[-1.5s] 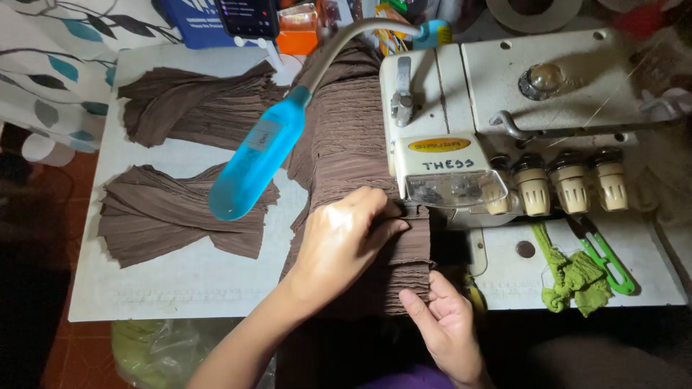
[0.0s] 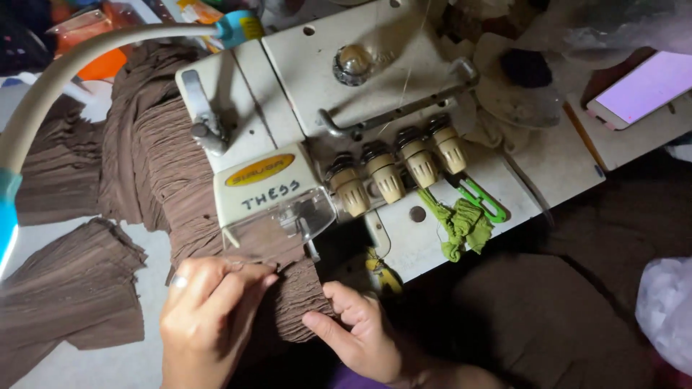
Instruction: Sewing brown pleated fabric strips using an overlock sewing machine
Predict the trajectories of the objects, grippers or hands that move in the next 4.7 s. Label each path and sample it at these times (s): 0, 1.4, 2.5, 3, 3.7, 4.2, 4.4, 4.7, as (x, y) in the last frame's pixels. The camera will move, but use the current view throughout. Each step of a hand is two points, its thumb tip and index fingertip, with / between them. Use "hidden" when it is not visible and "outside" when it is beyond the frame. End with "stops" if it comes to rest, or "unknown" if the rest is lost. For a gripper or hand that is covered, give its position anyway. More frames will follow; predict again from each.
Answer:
brown pleated fabric panel: (276, 303) (220, 318) (245, 261) (205, 237) (202, 235) (198, 232) (193, 233) (200, 215)
brown fabric strip: (268, 246) (197, 272) hidden hidden hidden hidden hidden hidden
brown fabric strip: hidden hidden hidden hidden (37, 349) (39, 338) (34, 334) (240, 316)
left hand: (269, 277)/(268, 272) (268, 289)/(276, 253) (228, 185)/(194, 137) (120, 126)/(112, 123) (29, 307)/(41, 307) (18, 309)/(36, 321) (35, 319)/(24, 322) (202, 329)/(202, 318)
right hand: (305, 314)/(299, 304) (319, 326)/(316, 315) (318, 305)/(323, 279) (303, 270)/(297, 250) (290, 295)/(282, 275) (291, 294)/(285, 275) (287, 298)/(284, 276) (292, 296)/(286, 281)

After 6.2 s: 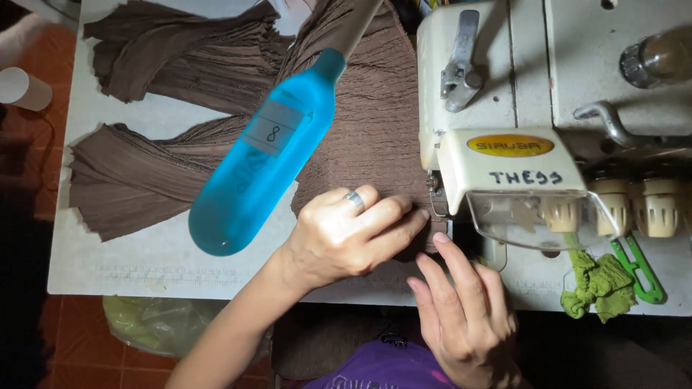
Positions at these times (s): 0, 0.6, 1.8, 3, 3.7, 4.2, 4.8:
brown pleated fabric panel: (368, 151) (369, 135) (396, 147) (359, 55) stops
brown pleated fabric panel: hidden hidden hidden outside (366, 258) (379, 226) (381, 221)
left hand: (411, 224)/(425, 214) (407, 228)/(421, 194) (318, 181)/(307, 136) outside (415, 239)/(421, 204) (303, 139)/(308, 129) (236, 46)/(234, 32)
right hand: (412, 277)/(422, 257) (417, 278)/(428, 252) (375, 374)/(374, 367) (314, 379)/(311, 373) (401, 324)/(400, 320) (424, 294)/(426, 259) (414, 279)/(414, 259)

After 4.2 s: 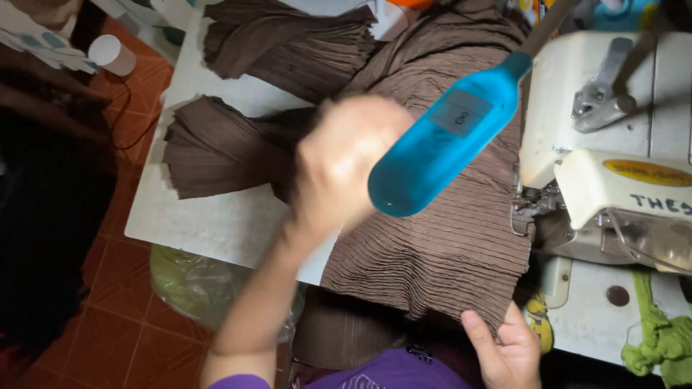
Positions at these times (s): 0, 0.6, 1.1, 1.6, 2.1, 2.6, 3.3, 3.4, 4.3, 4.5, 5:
brown pleated fabric panel: (432, 238) (436, 231) (435, 231) (440, 238) (458, 250) (465, 243) (464, 239) (463, 241) (450, 253) (444, 257) (448, 236)
brown fabric strip: hidden (315, 37) (305, 32) (288, 21) (527, 253) (505, 257) (503, 236) (507, 235) (429, 218) (453, 211) (451, 181)
left hand: (403, 139)/(409, 130) (326, 46)/(326, 32) (305, 17)/(291, 31) outside (522, 233)/(489, 232) (495, 231)/(458, 239) (501, 206)/(467, 216) (502, 208)/(469, 213) (519, 238)/(516, 240) (522, 265)/(531, 242) (492, 269)/(495, 253)
right hand: (469, 315)/(475, 280) (461, 297)/(463, 278) (466, 305)/(469, 284) (469, 306)/(471, 282) (473, 311)/(468, 285) (468, 315)/(467, 282) (479, 302)/(478, 277) (478, 304)/(476, 277) (475, 312)/(475, 286) (474, 316)/(475, 311) (474, 318)/(509, 283)

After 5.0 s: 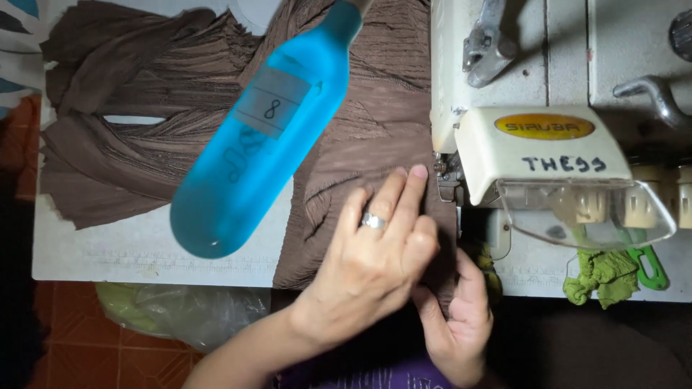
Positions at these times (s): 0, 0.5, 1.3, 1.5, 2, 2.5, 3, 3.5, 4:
brown pleated fabric panel: (362, 221) (387, 221) (360, 206) (362, 175) (362, 175) (362, 175) (376, 131) (372, 145) (371, 133)
brown fabric strip: hidden hidden hidden hidden (201, 197) (431, 218) (424, 208) (423, 222) (426, 212)
left hand: (416, 246)/(419, 228) (414, 160)/(396, 128) (232, 45)/(234, 36) (192, 165)/(196, 156) (193, 192)/(192, 187) (432, 206)/(410, 199) (424, 189)/(406, 187) (422, 219)/(434, 213) (414, 212)/(434, 185)
right hand: (420, 290)/(449, 247) (416, 288)/(437, 256) (422, 253)/(432, 220) (419, 259)/(436, 224) (427, 272)/(441, 248) (421, 281)/(413, 261) (485, 251)/(480, 234) (486, 236)/(451, 227) (478, 235)/(449, 226)

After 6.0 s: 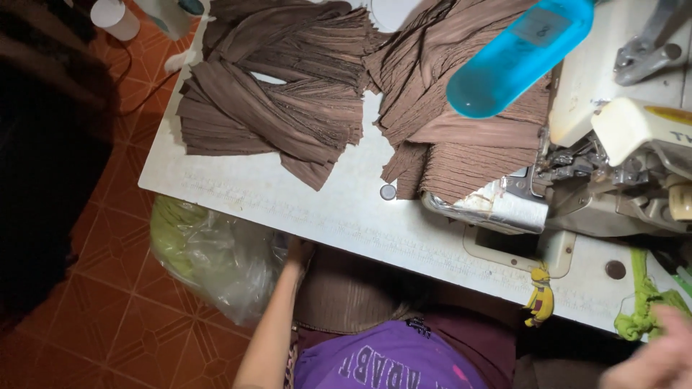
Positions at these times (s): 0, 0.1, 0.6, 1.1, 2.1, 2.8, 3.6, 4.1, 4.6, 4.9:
brown pleated fabric panel: hidden hidden hidden (451, 219) (461, 217) (453, 217) (457, 206) (469, 214) (460, 212) (460, 210)
brown fabric strip: hidden hidden hidden hidden hidden (323, 11) (385, 78) (537, 211) (523, 208) (526, 205)
left hand: (310, 239)/(307, 237) (310, 239)/(307, 236) (305, 248)/(304, 246) (456, 362)/(446, 370) (495, 203)/(515, 155) outside (435, 80)/(426, 74) (533, 183)/(498, 186) (515, 184)/(483, 194) (519, 179)/(483, 192)
right hand: (635, 339)/(631, 311) (538, 345)/(527, 319) (364, 293)/(348, 281) (503, 198)/(473, 177) (468, 274)/(464, 245) (474, 260)/(466, 242) (499, 262)/(493, 224) (499, 261)/(493, 229) (476, 275)/(475, 248) (483, 270)/(479, 249)

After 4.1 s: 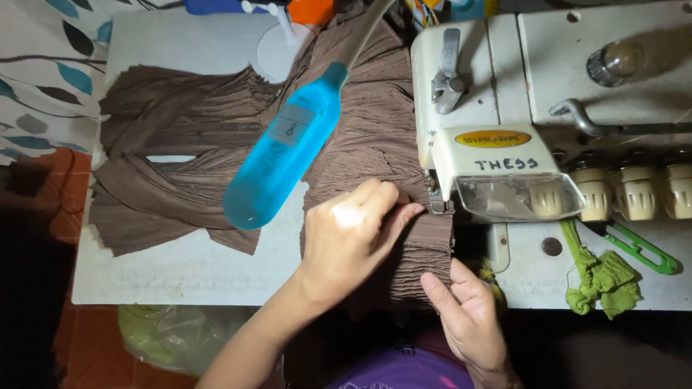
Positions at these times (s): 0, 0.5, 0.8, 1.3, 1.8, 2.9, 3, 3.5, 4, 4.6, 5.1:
brown pleated fabric panel: (378, 243) (377, 245) (376, 244) (377, 240) (376, 240) (364, 249) (362, 249) (384, 239) (389, 220) (392, 203) (384, 193)
brown fabric strip: (427, 230) (417, 229) (419, 224) (411, 219) (391, 233) (364, 209) (363, 209) (365, 144) hidden hidden hidden
left hand: (416, 204)/(386, 215) (404, 207)/(378, 225) (407, 200)/(379, 222) (415, 209)/(409, 197) (419, 232)/(403, 215) (427, 242)/(435, 213) (428, 245)/(439, 213) (406, 218)/(400, 195) (397, 134)/(386, 93) (266, 119)/(263, 117) (195, 205)/(208, 212)
right hand: (426, 277)/(415, 245) (415, 294)/(410, 265) (420, 287)/(413, 265) (429, 281)/(422, 261) (428, 281)/(424, 255) (426, 292)/(423, 273) (427, 292)/(424, 273) (420, 302)/(433, 275) (421, 275)/(433, 247) (427, 258)/(437, 227) (424, 273)/(416, 271)

